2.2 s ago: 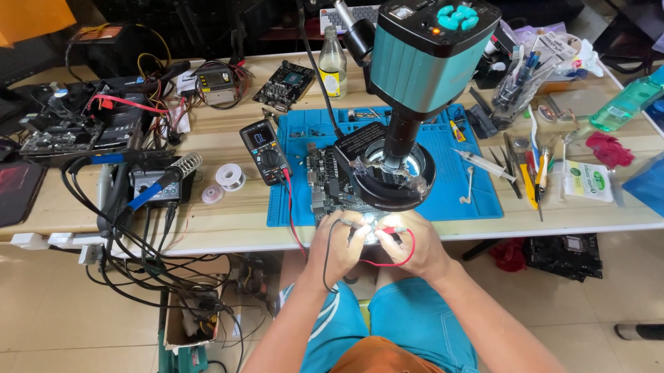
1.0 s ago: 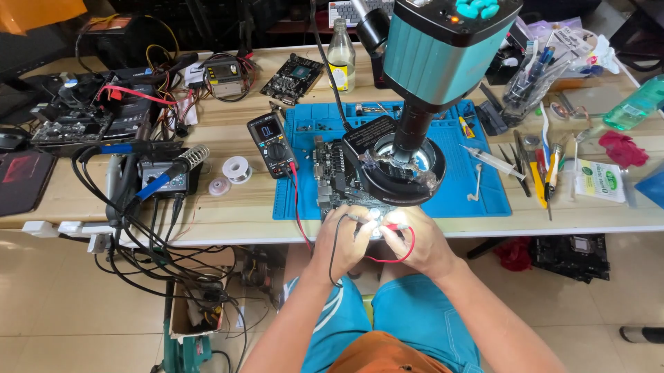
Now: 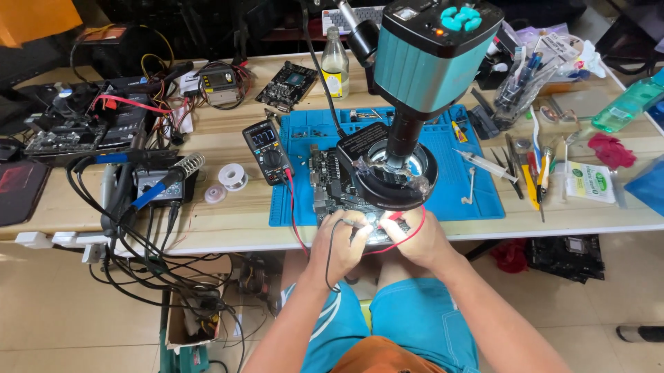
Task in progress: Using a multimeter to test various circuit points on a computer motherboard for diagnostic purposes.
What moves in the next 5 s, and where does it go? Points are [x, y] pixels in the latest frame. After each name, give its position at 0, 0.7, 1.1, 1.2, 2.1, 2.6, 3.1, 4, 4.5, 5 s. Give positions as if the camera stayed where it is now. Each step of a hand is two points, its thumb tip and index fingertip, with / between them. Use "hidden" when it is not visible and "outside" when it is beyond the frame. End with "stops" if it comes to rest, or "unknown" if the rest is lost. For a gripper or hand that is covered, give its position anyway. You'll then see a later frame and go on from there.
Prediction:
red multimeter probe: [393, 217] [390, 230] [380, 244] [380, 245] [378, 248] [377, 250] [377, 250] [377, 250] [377, 247] [397, 213]
right hand: [382, 221]/[387, 223] [376, 232]/[378, 230] [375, 244]/[373, 237] [374, 244]/[372, 237] [373, 246]/[372, 238] [375, 248]/[374, 243] [376, 245]/[374, 241] [375, 239]/[374, 242] [375, 239]/[374, 239] [386, 215]/[390, 214]

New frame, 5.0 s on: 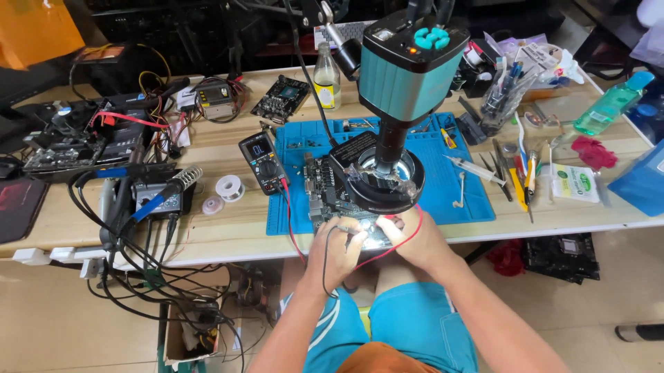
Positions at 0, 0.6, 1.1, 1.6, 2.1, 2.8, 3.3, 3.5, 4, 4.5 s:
red multimeter probe: [390, 219] [374, 226] [372, 225] [372, 225] [372, 226] [373, 226] [372, 227] [372, 227] [373, 227] [427, 228]
right hand: [380, 221]/[384, 220] [367, 211]/[367, 205] [370, 211]/[366, 204] [368, 210]/[365, 204] [365, 211]/[366, 204] [365, 211]/[366, 211] [366, 207]/[365, 209] [367, 209]/[368, 212] [367, 209]/[370, 216] [411, 222]/[403, 212]

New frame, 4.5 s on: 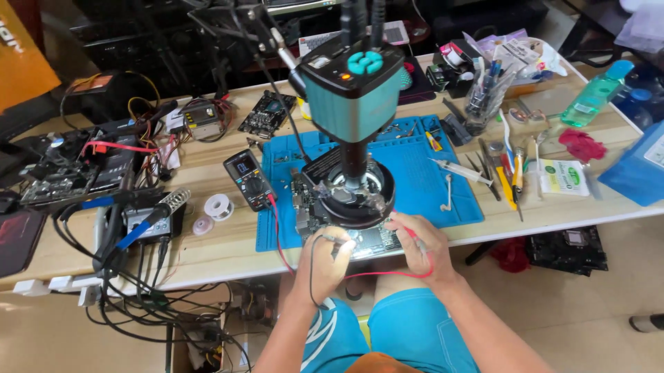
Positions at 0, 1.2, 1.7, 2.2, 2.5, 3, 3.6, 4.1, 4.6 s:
black multimeter probe: [332, 239] [269, 241] [273, 244] [268, 242] [264, 242] stops
red multimeter probe: [412, 234] [392, 232] [391, 232] [388, 233] [389, 228] [389, 230] [386, 235] [381, 240] [381, 239]
black computer motherboard: [344, 213] [339, 218] [338, 218] [336, 218] [336, 217] [334, 218] stops
left hand: [353, 241]/[349, 240] [284, 237]/[291, 241] [291, 238]/[292, 240] [284, 238]/[288, 242] [280, 239]/[284, 241] [280, 239]/[282, 242] [277, 239]/[281, 241] stops
right hand: [395, 230]/[387, 219] [377, 252]/[379, 234] [379, 251]/[377, 237] [377, 251]/[376, 237] [371, 251]/[374, 230] [371, 251]/[375, 234] [368, 252]/[373, 239] stops

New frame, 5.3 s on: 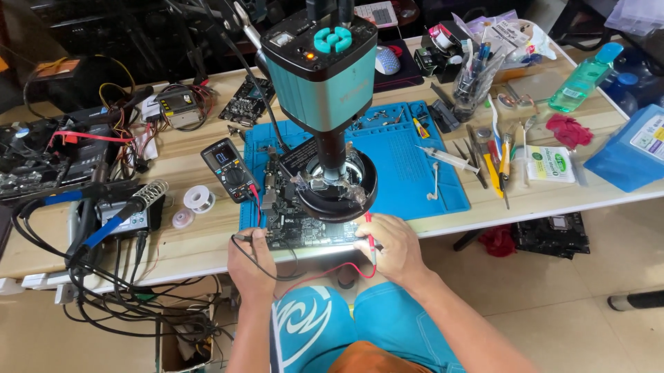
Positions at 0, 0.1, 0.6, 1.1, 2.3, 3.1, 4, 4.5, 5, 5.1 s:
black multimeter probe: [244, 238] [242, 238] [239, 239] [239, 239] [239, 224] [288, 199] [286, 215] stops
red multimeter probe: [370, 230] [369, 230] [367, 232] [366, 232] [374, 229] [367, 224] [335, 215] stops
black computer motherboard: [315, 206] [314, 206] [312, 206] [311, 205] [316, 200] [324, 196] [328, 200] [324, 204] stops
left hand: [257, 232]/[262, 233] [257, 232]/[261, 233] [251, 231]/[259, 233] [248, 231]/[260, 233] [250, 219]/[258, 223] [286, 205]/[274, 204] [285, 215]/[272, 204] stops
right hand: [354, 242]/[359, 235] [353, 243]/[359, 236] [350, 245]/[356, 239] [350, 245]/[355, 239] [360, 239]/[363, 222] [354, 225]/[359, 202] [298, 181]/[299, 182] [266, 175]/[267, 174] stops

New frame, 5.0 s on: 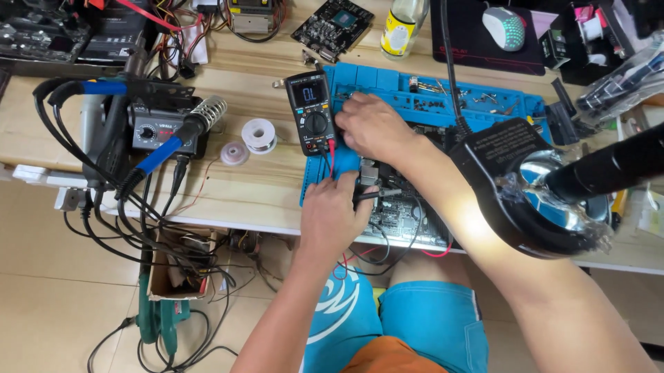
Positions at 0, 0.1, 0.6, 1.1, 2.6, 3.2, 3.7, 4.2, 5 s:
black multimeter probe: [370, 195] [371, 195] [370, 192] [361, 189] [364, 182] [359, 195] [370, 201] [356, 211] [343, 164]
red multimeter probe: [460, 218] [460, 218] [460, 218] [460, 218] [490, 220] [488, 218] [495, 218] [509, 223] [524, 214]
black computer motherboard: [407, 190] [407, 190] [407, 190] [407, 190] [415, 190] [411, 199] [417, 204] [427, 211] [427, 209]
left hand: [370, 192]/[355, 177] [370, 193]/[354, 177] [375, 191]/[357, 176] [372, 189]/[356, 175] [374, 185]/[350, 179] [369, 201]/[345, 188] [377, 206]/[353, 203] [373, 200]/[365, 182] [363, 172]/[356, 167]
right hand: [344, 132]/[345, 130] [342, 136]/[346, 130] [459, 130]/[474, 124] [523, 139]/[525, 136] [477, 223]/[478, 213] [468, 218]/[472, 210] [472, 219]/[478, 210] [482, 212]/[486, 211] [520, 222]/[509, 205]

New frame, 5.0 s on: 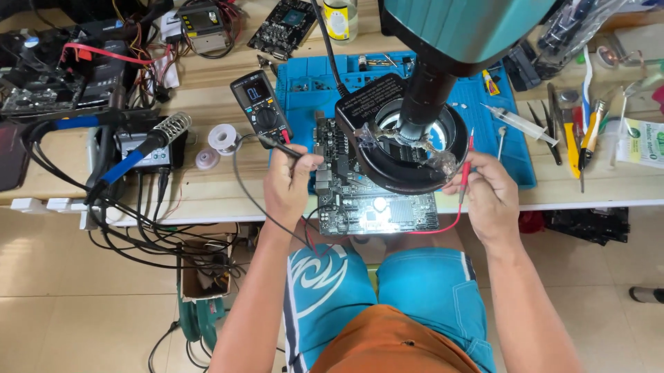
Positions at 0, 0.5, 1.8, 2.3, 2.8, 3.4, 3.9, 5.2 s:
red multimeter probe: [467, 168] [482, 171] [445, 111] hidden hidden hidden hidden [454, 141]
right hand: [475, 177]/[461, 162] [467, 163]/[459, 143] [418, 127]/[426, 121] [416, 125]/[426, 119] [400, 123]/[411, 116] [429, 171]/[439, 164] [411, 149]/[420, 140] [431, 137]/[436, 147]

